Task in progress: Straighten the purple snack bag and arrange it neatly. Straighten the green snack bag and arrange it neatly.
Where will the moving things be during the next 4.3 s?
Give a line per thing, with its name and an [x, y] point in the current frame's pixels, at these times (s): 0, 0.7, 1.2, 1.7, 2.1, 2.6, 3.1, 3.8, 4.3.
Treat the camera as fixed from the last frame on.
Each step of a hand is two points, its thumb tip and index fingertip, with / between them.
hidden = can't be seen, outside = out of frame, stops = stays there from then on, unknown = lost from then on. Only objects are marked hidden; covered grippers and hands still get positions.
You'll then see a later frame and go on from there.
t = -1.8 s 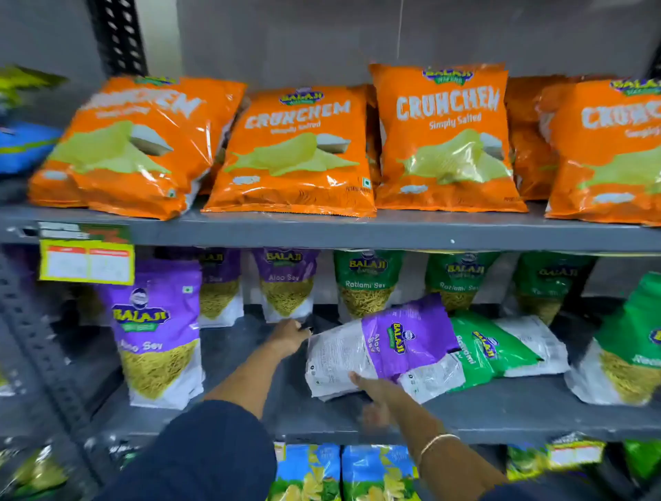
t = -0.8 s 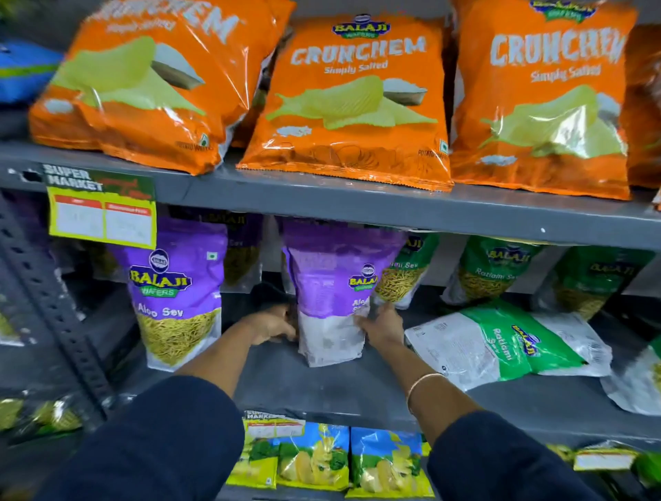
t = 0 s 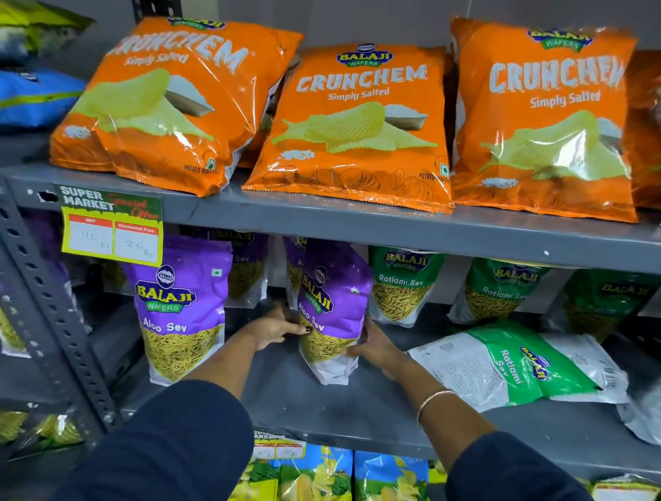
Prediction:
green Ratlami Sev snack bag: [499, 367] [499, 367] [499, 367] [484, 371] [459, 350] [426, 332] [424, 338] [422, 345] [428, 332]
left hand: [305, 334]/[296, 314] [311, 348]/[303, 320] [333, 379]/[321, 389] [437, 357]/[413, 337] [418, 382]/[401, 358] [403, 395]/[378, 352] [390, 387]/[391, 363] [418, 391]/[396, 353] [411, 374]/[378, 336]
right hand: [343, 357]/[350, 318] [337, 345]/[349, 314] [392, 324]/[404, 321] [468, 374]/[469, 391] [452, 383]/[469, 380] [440, 391]/[461, 372] [457, 400]/[472, 373] [430, 406]/[448, 362] [452, 389]/[464, 353]

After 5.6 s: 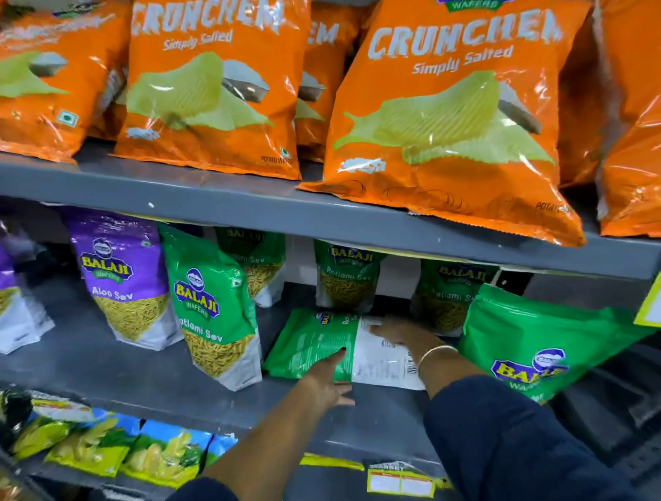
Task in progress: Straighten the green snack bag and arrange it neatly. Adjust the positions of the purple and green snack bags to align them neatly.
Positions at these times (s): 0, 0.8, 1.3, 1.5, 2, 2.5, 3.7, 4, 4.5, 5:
green Ratlami Sev snack bag: [215, 308] [215, 308] [215, 308] [215, 308] [215, 308] [215, 308] [215, 308] [217, 308] [211, 323] [211, 320]
green Ratlami Sev snack bag: [349, 349] [344, 327] [338, 319] [335, 326] [363, 322] [364, 317] [352, 343] stops
left hand: [350, 351]/[339, 365] [349, 334]/[338, 317] [310, 339]/[310, 319] [321, 338]/[309, 310] [334, 348]/[325, 320] [341, 354]/[330, 314] [264, 391]/[252, 390] [195, 354]/[190, 324] [205, 369]/[195, 331] [111, 329]/[96, 322]
right hand: [368, 325]/[377, 321] [365, 336]/[375, 315] [358, 343]/[386, 339] [347, 378]/[366, 347] [390, 363]/[397, 341] [364, 361]/[383, 333] [313, 452]/[329, 469] [218, 369]/[253, 342] [214, 375]/[255, 351] [124, 375]/[153, 368]

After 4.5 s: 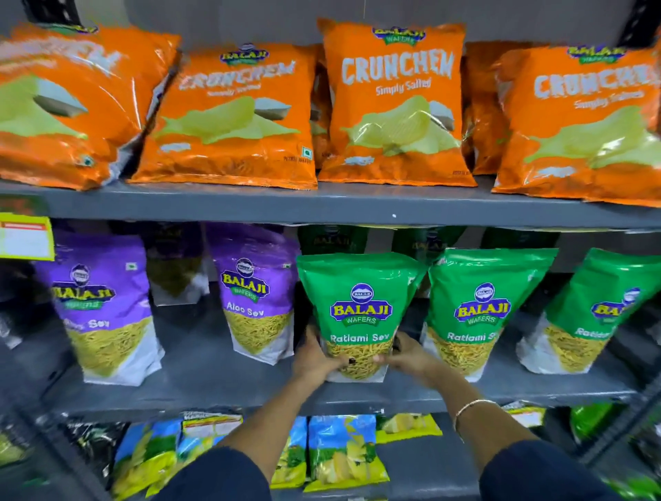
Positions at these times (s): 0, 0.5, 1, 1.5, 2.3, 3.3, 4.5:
purple Aloo Sev snack bag: [254, 294] [254, 294] [233, 308] [221, 307] [215, 309] stops
green Ratlami Sev snack bag: [360, 315] [363, 312] [363, 312] [363, 312] [363, 312] [339, 313] [343, 314]
green Ratlami Sev snack bag: [478, 313] [478, 313] [478, 313] [478, 313] [478, 313] [478, 313] [465, 311]
left hand: [348, 358]/[319, 330] [247, 341]/[232, 336] [219, 358]/[201, 325] [209, 362]/[197, 332] [264, 386]/[256, 394] [322, 374]/[296, 350] [451, 354]/[411, 325]
right hand: [370, 359]/[381, 337] [290, 375]/[302, 367] [240, 354]/[259, 321] [239, 310]/[253, 292] [366, 392]/[364, 402] [370, 321]/[385, 315] [495, 304]/[488, 287]

